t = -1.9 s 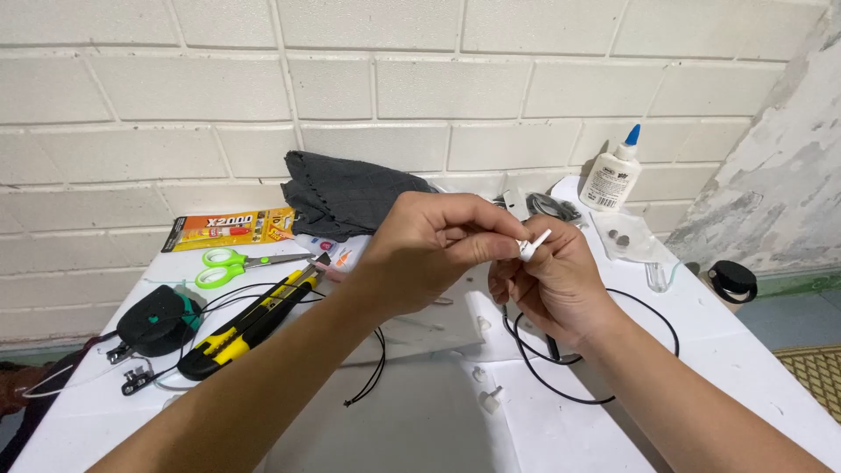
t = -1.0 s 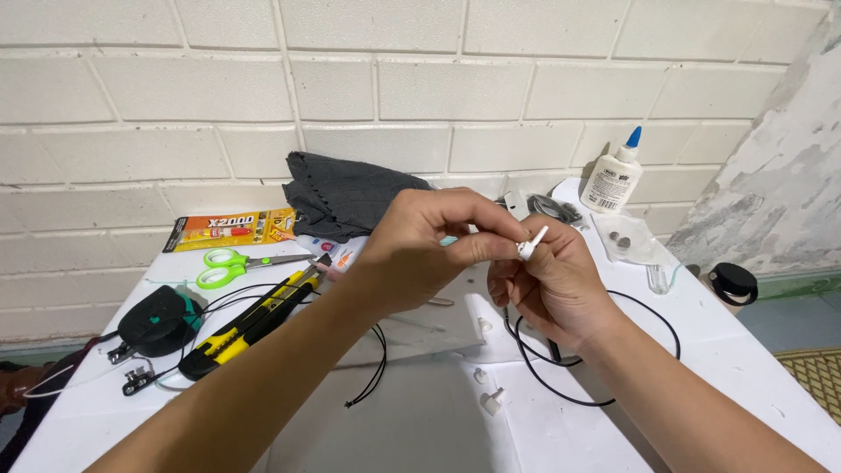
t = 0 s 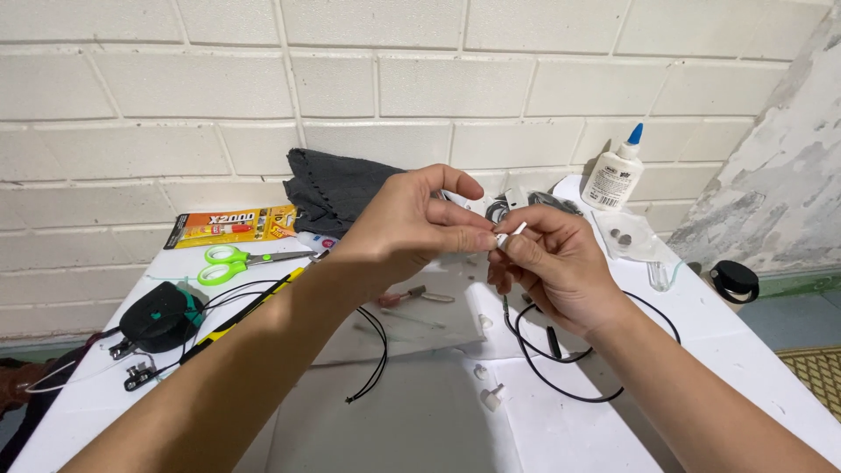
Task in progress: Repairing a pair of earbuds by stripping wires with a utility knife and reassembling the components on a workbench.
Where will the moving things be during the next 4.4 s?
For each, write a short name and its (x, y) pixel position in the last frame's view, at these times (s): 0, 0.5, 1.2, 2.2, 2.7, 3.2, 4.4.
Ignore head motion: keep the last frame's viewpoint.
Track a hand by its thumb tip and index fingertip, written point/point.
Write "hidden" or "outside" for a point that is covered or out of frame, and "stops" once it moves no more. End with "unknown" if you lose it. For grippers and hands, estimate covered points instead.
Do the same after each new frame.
white earbud shell with stem: (509, 238) (504, 232) (518, 235) (442, 279) (448, 287) (451, 289) (478, 273)
left hand: (495, 247)/(481, 204) (476, 204)/(469, 179) (336, 227)/(327, 209) (432, 294)/(428, 270) (431, 295)/(433, 283) (427, 297)/(438, 292) (425, 312)/(438, 299)
right hand: (509, 240)/(499, 230) (507, 228)/(496, 225) (508, 238)/(511, 230) (438, 288)/(433, 274) (441, 296)/(431, 279) (448, 301)/(438, 278) (500, 272)/(485, 266)

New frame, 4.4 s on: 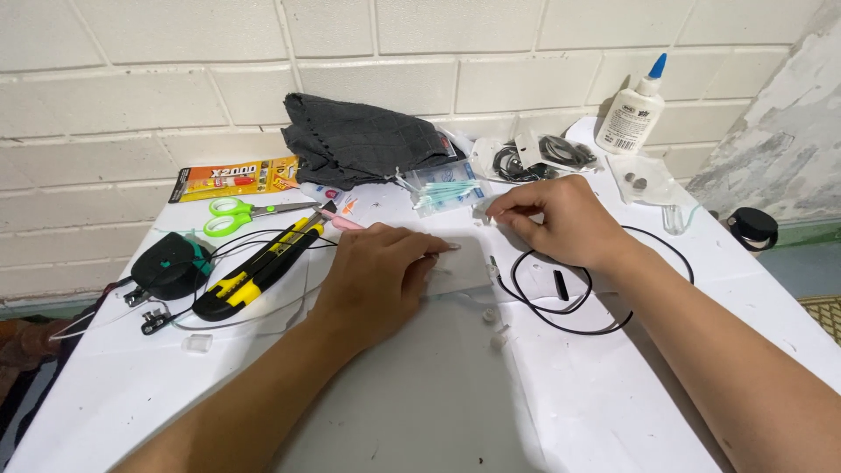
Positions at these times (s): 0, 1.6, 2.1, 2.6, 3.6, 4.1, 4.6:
small white earbud piece: (489, 317) (489, 317) hidden hidden (458, 242) stops
left hand: (430, 256)/(443, 244) (505, 457)/(506, 466) unknown
right hand: (507, 217)/(492, 211) (487, 256)/(507, 257) (483, 320)/(477, 316) (496, 313)/(486, 318) (472, 252)/(460, 239) (464, 250)/(451, 239) (461, 246)/(453, 239)

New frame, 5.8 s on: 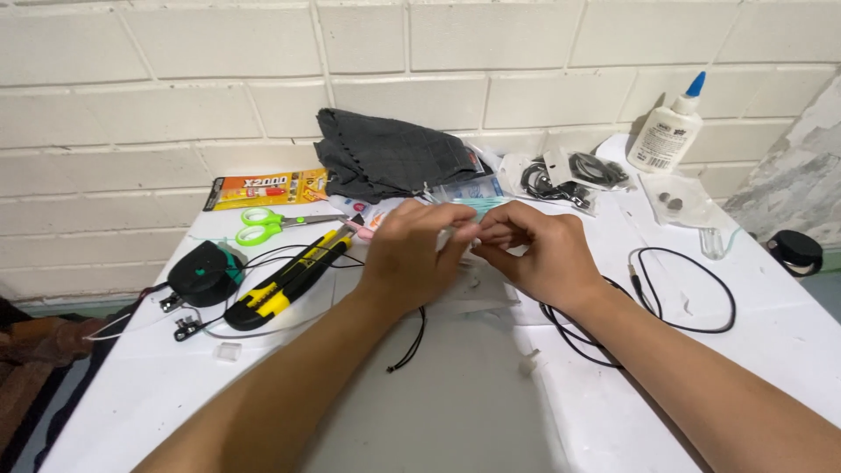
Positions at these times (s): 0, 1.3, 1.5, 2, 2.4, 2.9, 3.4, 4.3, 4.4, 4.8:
yellow and black utility knife: (292, 280) (292, 280) (294, 277) (299, 271) (337, 216) (407, 222) (412, 232) (416, 245) stops
pink tool with metal tip: (365, 233) (365, 233) (365, 233) (365, 233) (403, 238) (491, 257) (526, 292) stops
thin black lanyard cord: (419, 328) (419, 328) (419, 328) (419, 328) (394, 277) (407, 303) hidden hidden hidden hidden
small black clip: (187, 328) (187, 328) (187, 328) (220, 309) (250, 291) (294, 264) (290, 259) (309, 256) stops
small white earbud piece: (476, 240) (509, 195) (504, 198) (506, 195) (502, 199) (510, 192) (506, 206) (503, 246) (503, 247) (508, 252)
left hand: (479, 225)/(475, 218) (428, 227)/(423, 186) (391, 213)/(378, 211) (318, 266)/(306, 227) (349, 214)/(336, 204) (430, 207)/(433, 202) (480, 219)/(437, 214) (505, 264)/(453, 238) stops
right hand: (484, 246)/(481, 227) (521, 197)/(514, 188) (514, 201)/(508, 193) (518, 201)/(511, 190) (510, 206)/(505, 192) (513, 201)/(513, 184) (516, 212)/(509, 199) (511, 251)/(498, 234) stops

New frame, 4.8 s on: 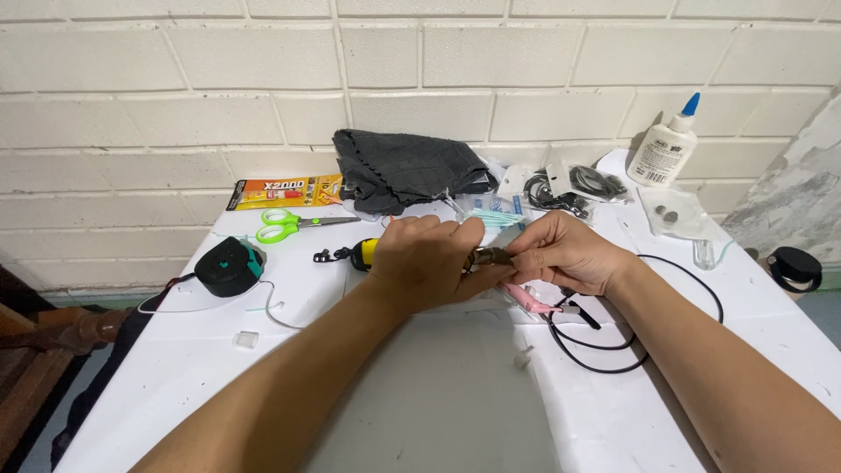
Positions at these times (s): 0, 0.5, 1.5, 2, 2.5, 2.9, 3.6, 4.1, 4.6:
small white earbud piece: (510, 261) (507, 257) (502, 253) stops
right hand: (514, 264)/(503, 247) (514, 257)/(499, 244) (503, 253)/(490, 245) (492, 248)/(482, 246) (491, 247)/(481, 247) (490, 249)/(479, 249) (493, 247)/(484, 249) stops

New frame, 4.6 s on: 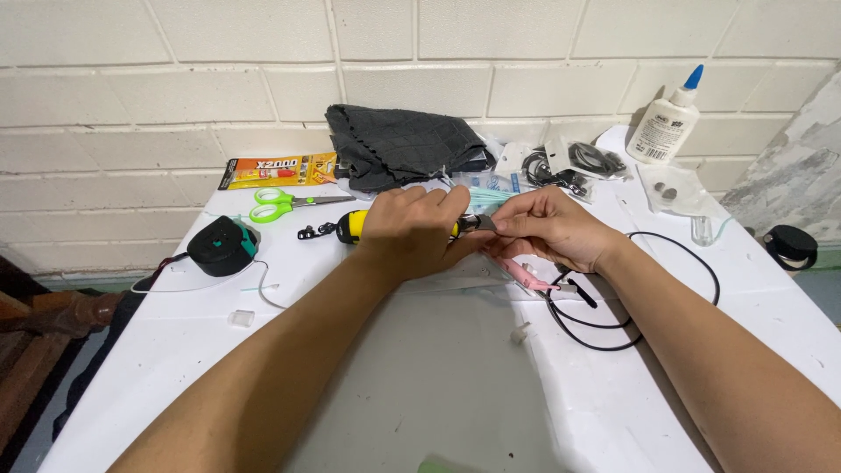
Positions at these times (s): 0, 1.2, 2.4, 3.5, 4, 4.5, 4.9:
yellow and black utility knife: (410, 225) (431, 209) (426, 202) (361, 228) (362, 231) (355, 231) (351, 235)
thin black lanyard cord: hidden (385, 248) (287, 225) (334, 294) (345, 284) stops
small black clip: (311, 233) (256, 234) hidden hidden hidden hidden hidden
small white earbud piece: (495, 226) (505, 191) (497, 179) hidden hidden hidden hidden
left hand: (496, 241)/(449, 218) (391, 202)/(369, 201) (419, 219)/(422, 172) (408, 212)/(393, 198) (402, 207)/(380, 227) (368, 222)/(385, 226) (352, 215)/(358, 223)
right hand: (494, 226)/(484, 227) (513, 192)/(507, 197) (503, 176)/(497, 181) (445, 272)/(442, 240) (444, 274)/(451, 247) (555, 188)/(553, 176) (548, 225)/(540, 204)

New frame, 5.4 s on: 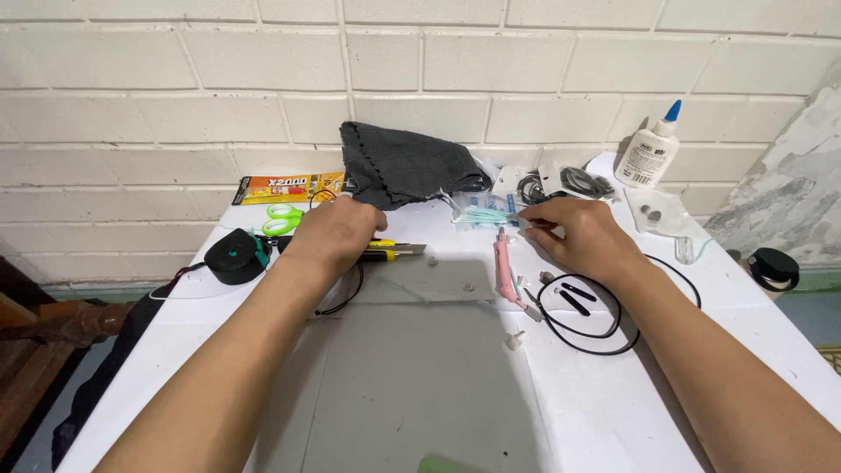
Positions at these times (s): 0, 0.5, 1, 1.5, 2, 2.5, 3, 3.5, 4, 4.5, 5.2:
white earbud shell with stem: (523, 222) hidden hidden hidden hidden hidden hidden hidden hidden (483, 230) (465, 232)
yellow and black utility knife: (357, 250) (357, 250) (357, 249) (338, 250) stops
left hand: (358, 225)/(368, 237) (360, 228)/(380, 240) (369, 231)/(385, 243) (418, 234)/(434, 230) (449, 237)/(449, 226) (459, 228)/(441, 229) (477, 243)/(469, 228) (438, 286)/(431, 275) (466, 291)/(464, 281) (453, 258)/(459, 242) (442, 250)/(448, 241)
right hand: (532, 231)/(521, 214) (505, 238)/(494, 228) (516, 247)/(501, 237) (518, 234)/(505, 221) (517, 222)/(500, 213) (525, 230)/(498, 220) (529, 239)/(508, 229) (551, 216)/(533, 200) (523, 215)/(513, 203) (484, 233)/(479, 219) (477, 236)/(468, 224)

